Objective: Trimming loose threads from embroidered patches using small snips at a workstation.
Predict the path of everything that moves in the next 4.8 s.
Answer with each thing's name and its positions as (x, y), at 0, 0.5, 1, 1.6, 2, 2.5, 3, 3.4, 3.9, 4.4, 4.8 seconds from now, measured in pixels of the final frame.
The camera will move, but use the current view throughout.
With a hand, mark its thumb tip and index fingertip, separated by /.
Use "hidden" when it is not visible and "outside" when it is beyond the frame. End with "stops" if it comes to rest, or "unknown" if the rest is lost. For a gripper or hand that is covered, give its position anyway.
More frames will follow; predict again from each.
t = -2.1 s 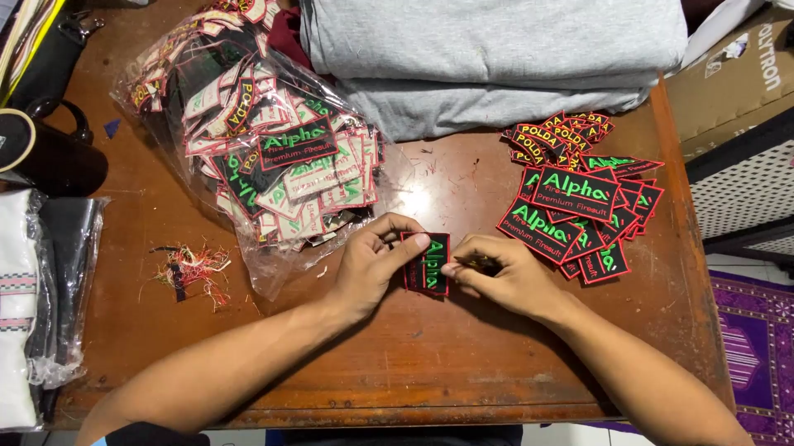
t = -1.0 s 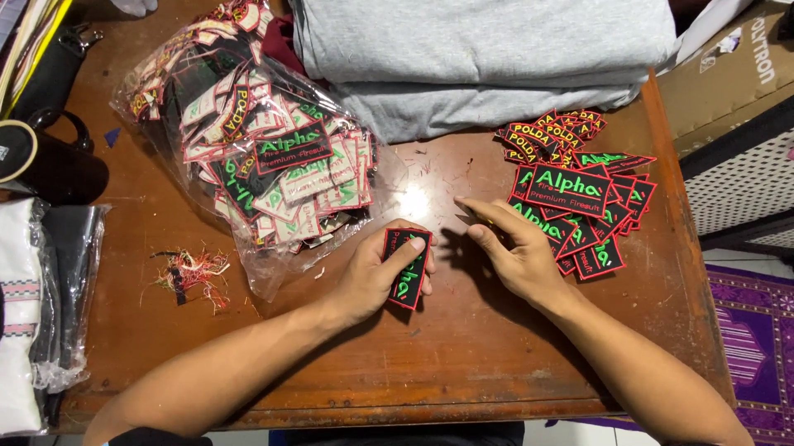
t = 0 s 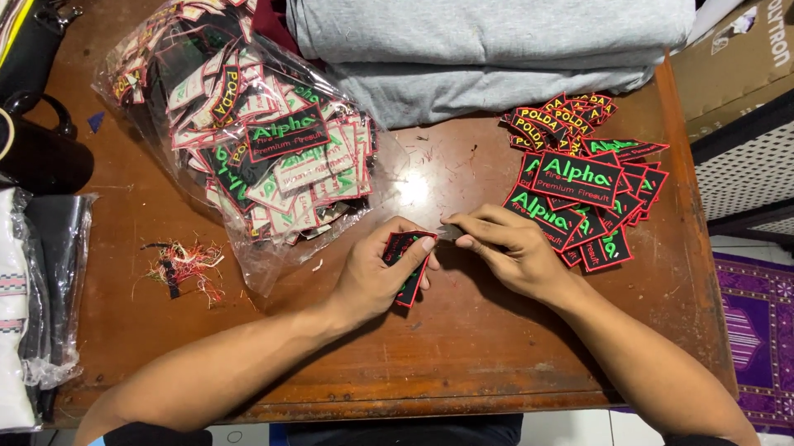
small yellow-handled thread snips: (464, 232) (461, 236) (465, 231) (471, 221) (476, 219) (465, 233) (457, 234) (456, 235) (454, 237) (454, 237) (460, 233)
right hand: (459, 239)/(444, 221) (455, 241)/(442, 227) (460, 239)/(449, 226) (464, 230)/(456, 206) (467, 228)/(461, 207) (460, 241)/(452, 225) (455, 245)/(445, 224) (452, 243)/(441, 224) (451, 245)/(440, 228) (451, 246)/(440, 230) (453, 235)/(442, 223)

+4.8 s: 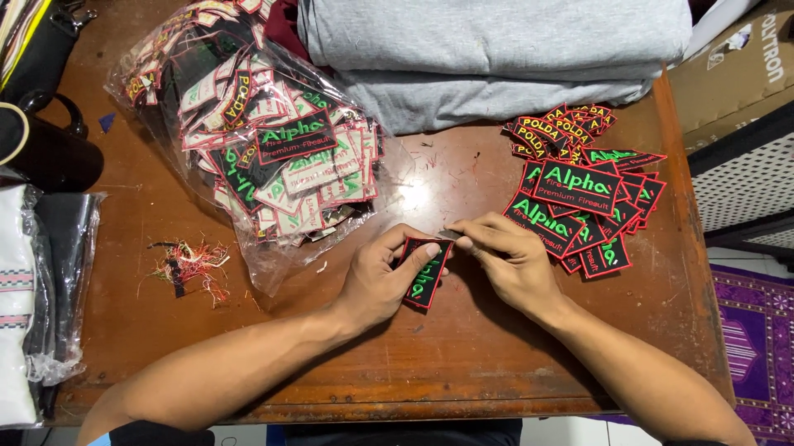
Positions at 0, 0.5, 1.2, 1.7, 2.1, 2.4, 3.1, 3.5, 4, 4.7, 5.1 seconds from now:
black rectangular Alpha patch with red border: (424, 270) (414, 259) (420, 267) (418, 258) (428, 244) (450, 256) (421, 237) (419, 225) (425, 253) (439, 283) (427, 241)
small yellow-handled thread snips: (464, 235) (479, 221) (467, 232) (488, 227) (482, 252) (498, 243) (484, 252) (497, 234) (499, 255) (494, 256) (510, 211)
left hand: (445, 249)/(449, 246) (427, 236)/(436, 228) (432, 240)/(443, 232) (423, 232)/(432, 235) (421, 232)/(427, 221) (448, 263)/(447, 253) (413, 228)/(408, 228) (410, 231)/(402, 227) (438, 250)/(441, 231) (454, 283)/(454, 291) (425, 236)/(437, 225)
right hand: (457, 237)/(447, 226) (470, 226)/(465, 202) (461, 242)/(452, 227) (488, 228)/(463, 210) (457, 258)/(450, 251) (472, 236)/(470, 240) (455, 270)/(456, 265) (466, 235)/(457, 231) (466, 252)/(466, 267) (458, 250)/(457, 250) (487, 214)/(483, 213)

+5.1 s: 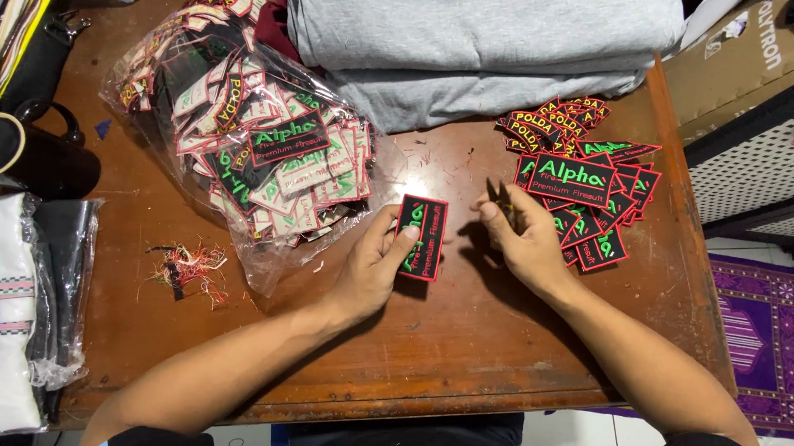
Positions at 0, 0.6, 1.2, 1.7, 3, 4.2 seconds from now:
black rectangular Alpha patch with red border: (421, 238) (421, 270) (412, 260) (407, 252) (410, 259) (415, 264)
small yellow-handled thread snips: (504, 206) (481, 248) (486, 216) (465, 228) (461, 233) (467, 227)
left hand: (418, 233)/(430, 222) (448, 268)/(447, 256) (434, 244)/(434, 238) (429, 240)/(430, 237) (436, 245)/(437, 243) (432, 240)/(442, 244)
right hand: (481, 209)/(477, 209) (449, 255)/(447, 250) (472, 219)/(458, 200) (463, 233)/(453, 215) (456, 237)/(448, 224) (460, 231)/(452, 218)

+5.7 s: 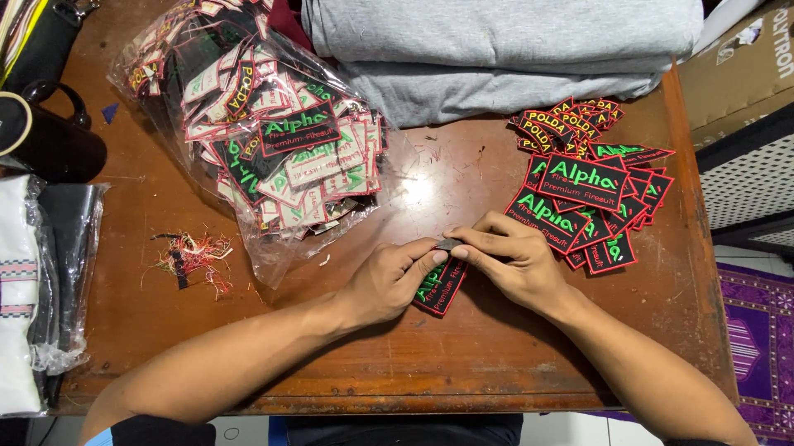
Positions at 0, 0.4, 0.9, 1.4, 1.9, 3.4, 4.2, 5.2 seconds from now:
black rectangular Alpha patch with red border: (439, 280) (439, 280) (440, 279) (432, 244) (446, 233) (475, 214) (463, 227) (466, 219)
small yellow-handled thread snips: (462, 244) (461, 244) (469, 237) (491, 214) (499, 216) (536, 207) (531, 201) (532, 201)
left hand: (439, 253)/(446, 268) (440, 253)/(446, 267) (441, 247)/(453, 260) (420, 221)/(437, 218) (451, 259)/(452, 250) (414, 211)/(421, 215) (421, 228)/(424, 228) (415, 215)/(415, 197)
right hand: (456, 248)/(445, 234) (454, 248)/(445, 234) (460, 240)/(450, 226) (475, 220)/(468, 220) (468, 221)/(475, 226) (510, 190)/(511, 215) (504, 201)/(503, 229) (504, 198)/(497, 206)

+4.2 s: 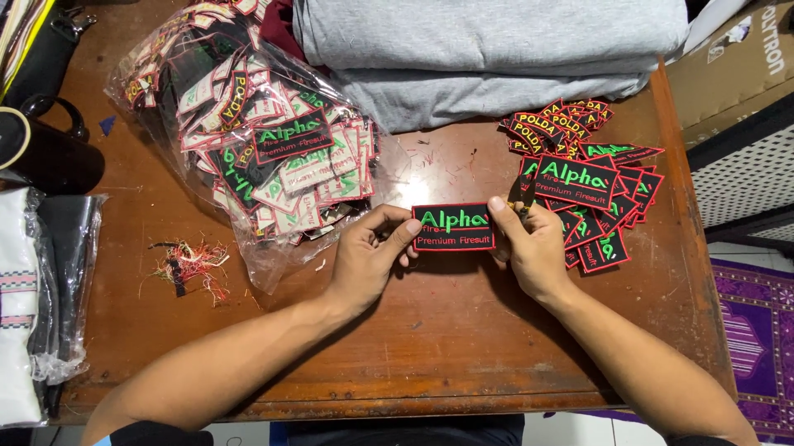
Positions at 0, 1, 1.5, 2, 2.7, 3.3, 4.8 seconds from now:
black rectangular Alpha patch with red border: (455, 228) (458, 220) (454, 219) (446, 224) (452, 242) (447, 247) (432, 211)
small yellow-handled thread snips: (521, 201) (523, 201) (519, 204) (509, 208) (507, 211) (502, 228) (462, 225)
left hand: (414, 230)/(416, 230) (407, 217)/(407, 200) (427, 233)/(427, 221) (428, 235)/(425, 223) (432, 267)/(442, 231) (430, 257)/(441, 240) (431, 239)/(431, 232)
right hand: (495, 201)/(495, 229) (495, 198)/(489, 207) (493, 198)/(483, 211) (483, 205)/(481, 223) (482, 208)/(479, 221) (473, 218)/(467, 225) (462, 235)/(455, 217)

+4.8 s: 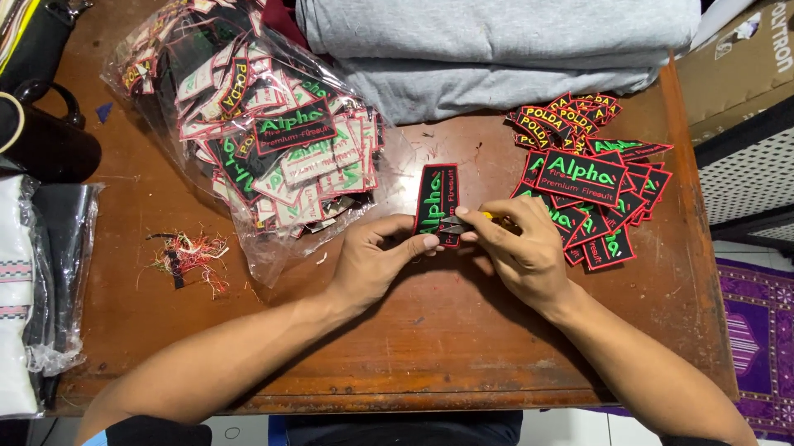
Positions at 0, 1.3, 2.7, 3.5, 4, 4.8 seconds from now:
black rectangular Alpha patch with red border: (438, 207) (439, 210) (442, 218) (462, 222) (457, 237) (569, 185)
small yellow-handled thread snips: (469, 222) (474, 225) (523, 209) (531, 227) (522, 232) (702, 154)
left hand: (437, 235)/(436, 228) (440, 241)/(440, 230) (434, 240)/(435, 252) (415, 222)/(423, 225) (433, 234)/(437, 209) (435, 235)/(439, 233)
right hand: (468, 231)/(462, 213) (470, 233)/(462, 220) (520, 216)/(510, 174) (503, 202)/(494, 213) (487, 211)/(482, 215) (677, 136)/(694, 182)

